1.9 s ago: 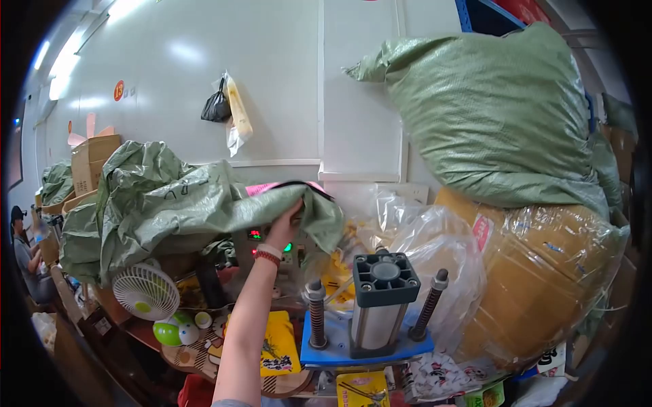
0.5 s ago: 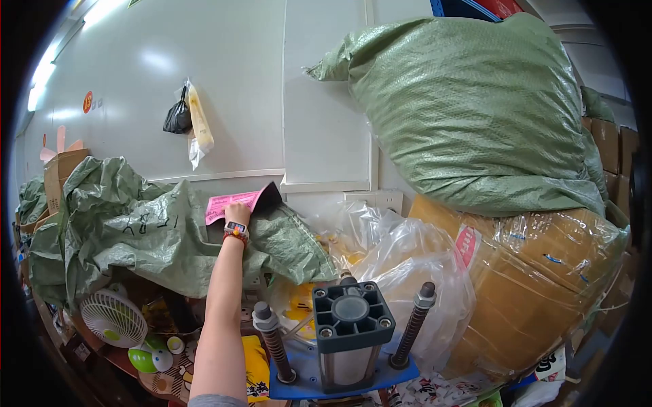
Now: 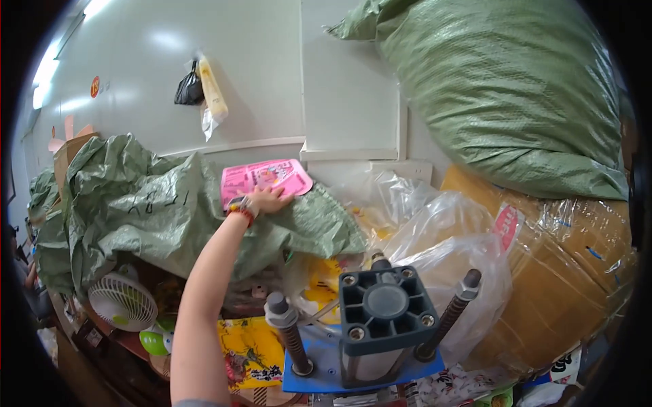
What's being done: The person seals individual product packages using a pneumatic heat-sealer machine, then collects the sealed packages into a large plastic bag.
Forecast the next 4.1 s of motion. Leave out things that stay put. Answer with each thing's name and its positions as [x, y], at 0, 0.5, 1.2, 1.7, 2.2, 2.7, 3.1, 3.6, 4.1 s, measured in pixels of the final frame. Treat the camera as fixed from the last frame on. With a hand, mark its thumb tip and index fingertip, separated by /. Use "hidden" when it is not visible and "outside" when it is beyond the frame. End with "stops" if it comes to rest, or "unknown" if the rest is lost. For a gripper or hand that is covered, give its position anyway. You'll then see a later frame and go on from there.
yellow pouch: [250, 353] [250, 353] [250, 353] [267, 398] outside outside outside outside hidden
yellow pouch: hidden hidden hidden [253, 366] [253, 366] [253, 366] [253, 366] outside outside
white plastic spout: hidden hidden hidden outside outside [356, 385] hidden hidden hidden
white plastic spout: hidden hidden hidden hidden hidden hidden [426, 403] outside hidden

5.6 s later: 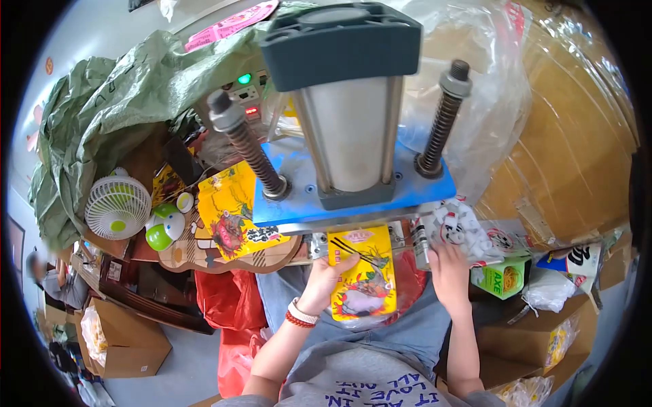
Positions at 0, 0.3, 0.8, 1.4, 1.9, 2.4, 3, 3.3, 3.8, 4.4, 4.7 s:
yellow pouch: [238, 216] [249, 237] [334, 334] [363, 275] [358, 274] hidden hidden hidden hidden hidden hidden
yellow pouch: hidden [238, 216] [238, 216] [238, 216] [277, 268] [368, 304] [360, 272] [360, 272] hidden hidden hidden
yellow pouch: hidden hidden hidden hidden [236, 217] [236, 217] [244, 228] [277, 267] [370, 298] [386, 276] [386, 276]
yellow pouch: hidden hidden hidden hidden hidden hidden hidden [238, 217] [238, 217] [255, 235] [271, 254]
white plastic spout: hidden [444, 266] [360, 349] hidden hidden hidden hidden hidden hidden hidden hidden
white plastic spout: hidden hidden hidden hidden [431, 293] [372, 263] hidden hidden hidden hidden hidden
white plastic spout: hidden hidden hidden hidden hidden hidden [448, 252] [448, 295] [372, 271] hidden hidden
left hand: [354, 257]/[357, 252] [290, 265]/[266, 236] [331, 341]/[336, 328] [352, 254]/[355, 251] [278, 288]/[283, 273] [356, 298]/[358, 298] [294, 261]/[263, 234] [279, 289]/[278, 279] [350, 303]/[349, 298] [287, 258]/[269, 232] unknown
right hand: [436, 257]/[439, 247] [445, 271]/[445, 261] [366, 363]/[361, 356] [442, 257]/[446, 246] [416, 292]/[426, 278] [386, 320]/[405, 276] [446, 261]/[445, 250] [429, 303]/[449, 286] [384, 316]/[401, 278] [445, 255]/[456, 244] unknown

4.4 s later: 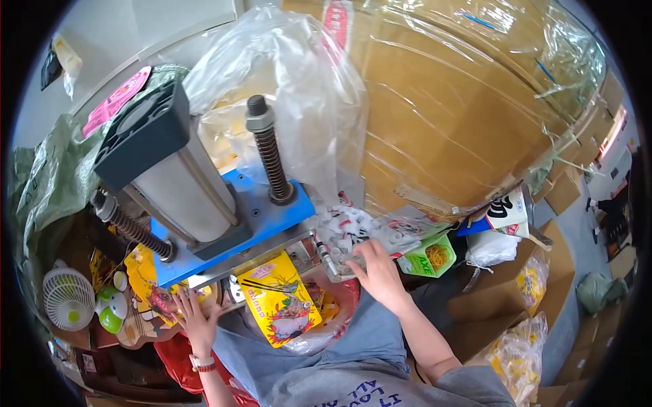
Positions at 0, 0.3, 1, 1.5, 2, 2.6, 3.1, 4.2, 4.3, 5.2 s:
yellow pouch: [175, 295] [188, 308] [243, 354] [268, 326] [269, 300] [254, 291] hidden hidden hidden hidden
yellow pouch: hidden hidden [158, 281] [158, 281] [158, 281] [225, 327] [279, 311] [262, 306] hidden hidden
yellow pouch: hidden hidden hidden hidden hidden [158, 280] [158, 280] [265, 365] [284, 333] [257, 306]
yellow pouch: hidden hidden hidden hidden hidden hidden hidden [148, 285] [148, 285] [198, 319]
white plastic spout: hidden hidden [278, 355] [283, 316] hidden hidden hidden hidden hidden hidden
white plastic spout: hidden hidden hidden hidden hidden [256, 329] [260, 265] [248, 284] hidden hidden
white plastic spout: hidden hidden hidden hidden hidden hidden hidden [290, 369] [281, 303] hidden

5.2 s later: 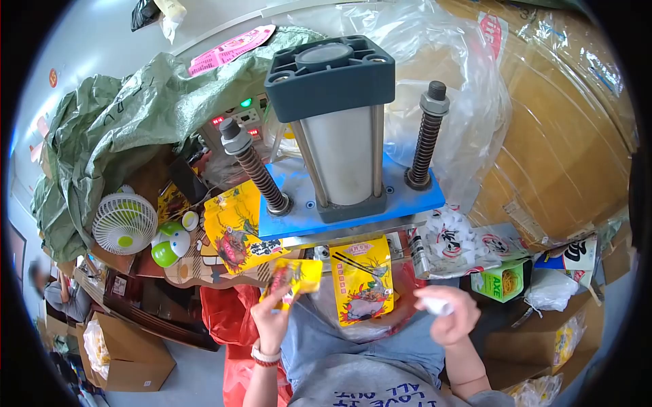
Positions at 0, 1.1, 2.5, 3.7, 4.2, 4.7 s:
yellow pouch: [291, 280] [379, 277] [379, 291] hidden hidden hidden
yellow pouch: [242, 230] [242, 230] [314, 301] [361, 274] [361, 274] hidden
yellow pouch: hidden hidden [258, 244] [279, 271] [361, 308] [360, 275]
white plastic spout: hidden hidden [394, 310] hidden [363, 261] hidden
left hand: [293, 294]/[288, 291] [350, 263]/[348, 269] [312, 315]/[316, 305] [282, 293]/[278, 279] [359, 330]/[354, 316] [351, 272]/[351, 264]
right hand: [436, 317]/[430, 292] [549, 361]/[533, 368] [389, 321]/[398, 309] [454, 243]/[456, 231] [372, 328]/[368, 293] [427, 269]/[431, 263]

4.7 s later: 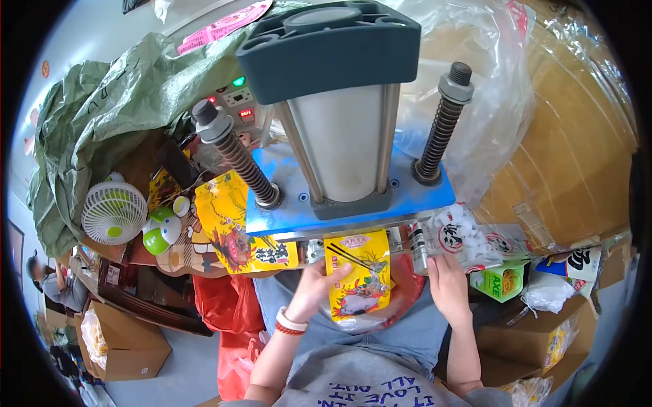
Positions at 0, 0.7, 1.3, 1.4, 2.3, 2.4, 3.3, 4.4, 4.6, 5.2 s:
yellow pouch: [244, 232] [324, 324] [360, 272] [362, 278] [366, 273] [366, 273] hidden hidden hidden hidden
yellow pouch: hidden [240, 227] [240, 227] [240, 227] [333, 337] [343, 319] [359, 272] hidden hidden hidden
yellow pouch: hidden hidden hidden hidden [242, 235] [242, 235] [274, 272] [361, 283] [353, 278] [353, 278]
yellow pouch: hidden hidden hidden hidden hidden hidden [234, 223] [234, 223] [234, 223] [313, 308]
white plastic spout: hidden [356, 353] hidden hidden [358, 250] hidden hidden hidden hidden hidden
white plastic spout: hidden hidden hidden hidden [368, 371] [369, 319] hidden hidden hidden hidden
white plastic spout: hidden hidden hidden hidden hidden hidden hidden hidden [439, 266] [360, 329]
left hand: [347, 267]/[348, 258] [330, 338]/[330, 326] [352, 257]/[357, 251] [352, 258]/[356, 251] [335, 349]/[338, 339] [347, 324]/[346, 317] [271, 290]/[271, 275] [349, 264]/[353, 259] [308, 254]/[296, 241] [316, 323]/[319, 314]
right hand: [427, 266]/[431, 259] [359, 360]/[353, 352] [442, 233]/[445, 216] [438, 240]/[437, 224] [372, 376]/[362, 366] [368, 341]/[368, 304] [442, 280]/[440, 265] [441, 259]/[446, 242] [440, 272]/[440, 262] [362, 338]/[358, 326]

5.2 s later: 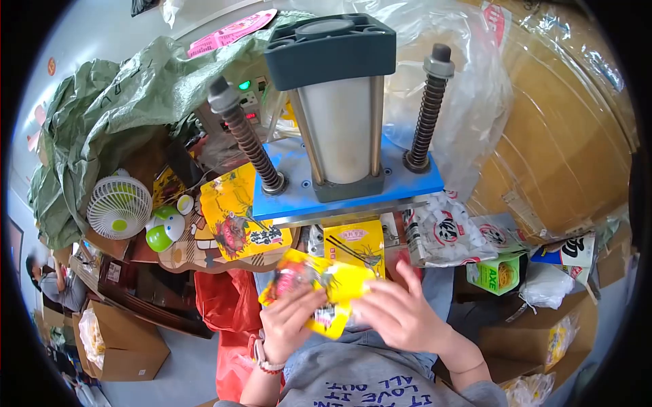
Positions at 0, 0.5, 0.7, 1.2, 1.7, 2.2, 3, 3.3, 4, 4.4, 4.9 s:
yellow pouch: [314, 290] [357, 263] [355, 266] [353, 263] hidden hidden hidden hidden hidden hidden hidden
yellow pouch: [240, 217] [240, 217] [240, 217] [283, 267] [368, 295] [355, 265] [355, 265] hidden hidden hidden hidden
yellow pouch: hidden hidden hidden [240, 214] [240, 214] [240, 214] [350, 316] [355, 266] [348, 268] hidden hidden
yellow pouch: hidden hidden hidden hidden hidden hidden [239, 215] [239, 215] [256, 273] [281, 355] [358, 284]
white plastic spout: hidden hidden hidden [433, 276] [373, 269] [366, 260] [353, 244] hidden hidden hidden hidden
white plastic spout: hidden hidden hidden hidden hidden [437, 257] [374, 312] hidden hidden hidden hidden
white plastic spout: hidden hidden hidden hidden hidden hidden hidden hidden hidden [376, 337] [354, 240]
left hand: [316, 309]/[319, 299] [349, 251]/[354, 250] [347, 252]/[348, 251] [282, 287]/[284, 273] [357, 305]/[355, 304] [321, 243]/[313, 233] [347, 325]/[348, 313] [345, 246]/[352, 249] [279, 284]/[275, 271] [325, 331]/[330, 317] [347, 278]/[351, 281]
right hand: [361, 321]/[357, 306] [449, 252]/[462, 227] [435, 261]/[438, 250] [432, 288]/[441, 287] [377, 297]/[386, 254] [441, 261]/[441, 250] [363, 336]/[368, 296] [444, 234]/[451, 212] [451, 262]/[449, 245] [368, 339]/[372, 329] [429, 263]/[435, 245]

